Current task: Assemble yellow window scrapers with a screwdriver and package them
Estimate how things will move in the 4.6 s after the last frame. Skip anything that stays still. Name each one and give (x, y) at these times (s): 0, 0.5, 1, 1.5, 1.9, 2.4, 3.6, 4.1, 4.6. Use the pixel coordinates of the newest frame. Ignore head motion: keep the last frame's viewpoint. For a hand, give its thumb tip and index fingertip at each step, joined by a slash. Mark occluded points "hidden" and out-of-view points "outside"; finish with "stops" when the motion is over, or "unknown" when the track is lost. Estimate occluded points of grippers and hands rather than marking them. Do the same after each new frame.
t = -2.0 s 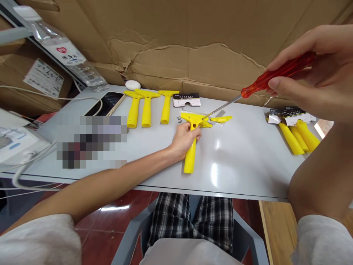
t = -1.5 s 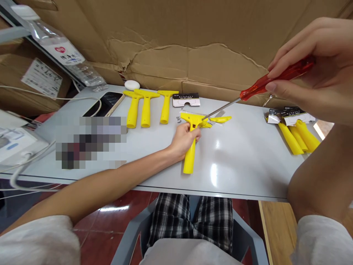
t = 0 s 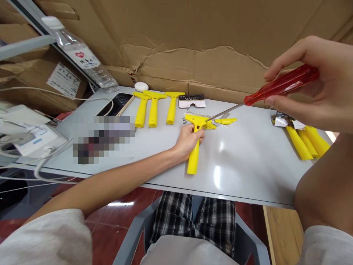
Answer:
right hand: (263, 106)/(266, 80) (260, 103)/(262, 85) (263, 101)/(263, 83) (261, 101)/(261, 84) (259, 100)/(260, 86) (263, 99)/(261, 82) unknown

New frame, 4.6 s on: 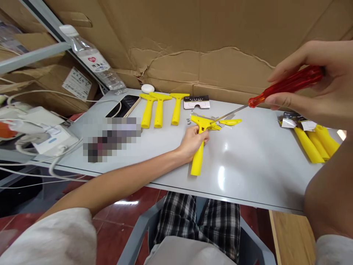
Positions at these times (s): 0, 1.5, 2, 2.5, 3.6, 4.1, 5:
red-handled screwdriver: (267, 95) (269, 97) hidden hidden (250, 126) stops
yellow window scraper: (199, 144) (199, 144) (200, 145) (198, 145) (204, 151) (206, 160) (217, 157)
left hand: (211, 135)/(205, 135) (211, 134)/(205, 135) (211, 136)/(205, 136) (215, 136)/(210, 135) (214, 142)/(217, 143) (218, 150)/(223, 150) (184, 116)/(188, 115)

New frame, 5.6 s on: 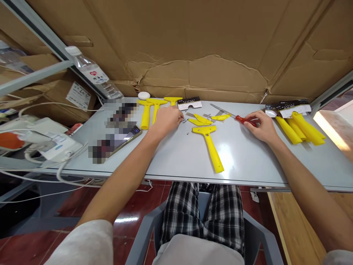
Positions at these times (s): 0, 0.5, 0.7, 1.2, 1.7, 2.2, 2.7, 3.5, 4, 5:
thin metal scraper blade: hidden hidden (190, 117) (207, 126) (202, 128) (207, 128) stops
left hand: (181, 119)/(181, 120) (181, 117)/(181, 119) (189, 117)/(191, 119) (207, 129)/(210, 131) (201, 133)/(204, 129) (199, 133)/(205, 133) (199, 132)/(204, 132) (199, 133)/(204, 132) (199, 133)/(204, 132) (198, 127)/(200, 127)
right hand: (245, 122)/(245, 120) (247, 120)/(247, 120) (247, 120)/(247, 120) (247, 120)/(243, 120) (232, 130)/(230, 129) (236, 127)/(233, 125) (224, 134)/(210, 135) (222, 132)/(211, 132) (222, 133)/(211, 133) (235, 122)/(232, 119)

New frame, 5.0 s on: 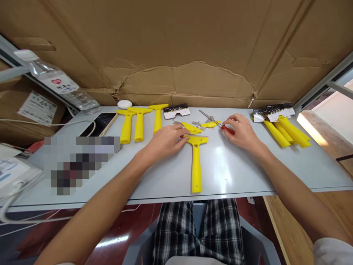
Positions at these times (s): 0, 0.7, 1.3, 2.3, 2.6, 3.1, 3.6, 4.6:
red-handled screwdriver: (221, 125) (224, 123) (228, 124) stops
yellow window scraper: (196, 160) (196, 160) (196, 160) (196, 160) (198, 160) (195, 156) (198, 153) (190, 151)
thin metal scraper blade: (197, 135) (196, 135) (196, 135) (196, 135) (199, 135) (204, 140) (206, 136) (203, 127)
small metal screw: hidden (177, 144) (178, 141) (215, 141) (219, 142) (220, 142) (220, 142) (216, 139)
left hand: (187, 137)/(189, 136) (173, 130)/(175, 129) (178, 141)/(179, 138) (199, 130)/(198, 127) (203, 151)/(201, 144) (196, 157)/(204, 145) (200, 155)/(208, 144) (197, 143)/(196, 132)
right hand: (226, 129)/(222, 125) (233, 126)/(228, 125) (231, 122)/(228, 121) (226, 127)/(222, 125) (221, 140)/(216, 140) (219, 140)/(217, 143) (219, 141)/(218, 143) (216, 139)/(214, 143)

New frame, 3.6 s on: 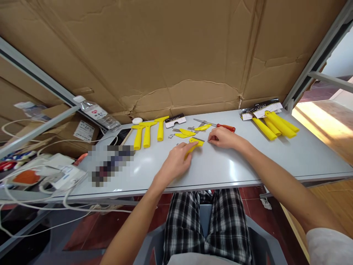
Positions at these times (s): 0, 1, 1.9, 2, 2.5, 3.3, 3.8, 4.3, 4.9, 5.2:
red-handled screwdriver: (216, 125) (216, 125) (216, 125) (216, 125) (216, 125) (216, 125) (216, 125) (211, 124) (212, 114) (212, 108)
yellow window scraper: (189, 152) (182, 151) (182, 152) (182, 152) (180, 153) (180, 152) (180, 153) (180, 150) stops
thin metal scraper blade: (199, 138) (196, 131) hidden hidden hidden hidden hidden hidden hidden hidden
small metal screw: (208, 141) (203, 139) (183, 130) (183, 131) (182, 134) (182, 134) (184, 133) (183, 132) (176, 130) (177, 130)
left hand: (191, 153)/(199, 144) (187, 144)/(189, 135) (187, 144)/(190, 137) (187, 144)/(190, 136) (187, 144)/(190, 137) (187, 144)/(191, 137) (187, 144)/(190, 137) (185, 142)/(186, 134) (182, 140)/(180, 133) (182, 140)/(182, 132)
right hand: (211, 141)/(210, 143) (206, 139)/(205, 143) (186, 130)/(189, 133) (188, 132)/(190, 134) (186, 135)/(187, 136) (186, 135)/(188, 137) (187, 134)/(188, 133) (213, 122)/(216, 120) (215, 116)/(221, 109) (217, 97)/(229, 96)

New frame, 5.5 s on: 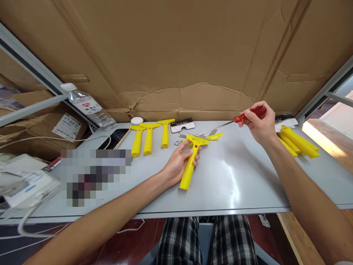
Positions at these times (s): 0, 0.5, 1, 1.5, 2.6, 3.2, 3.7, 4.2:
red-handled screwdriver: (235, 120) (232, 121) (228, 116) (219, 103) (214, 104) (213, 107) (209, 114) (215, 111)
right hand: (243, 108)/(252, 109) (240, 112)/(250, 111) (236, 108)/(250, 105) (225, 92)/(243, 86) (211, 96)/(233, 86) (214, 99)/(224, 82) (213, 115)/(216, 89) (210, 104)/(221, 93)

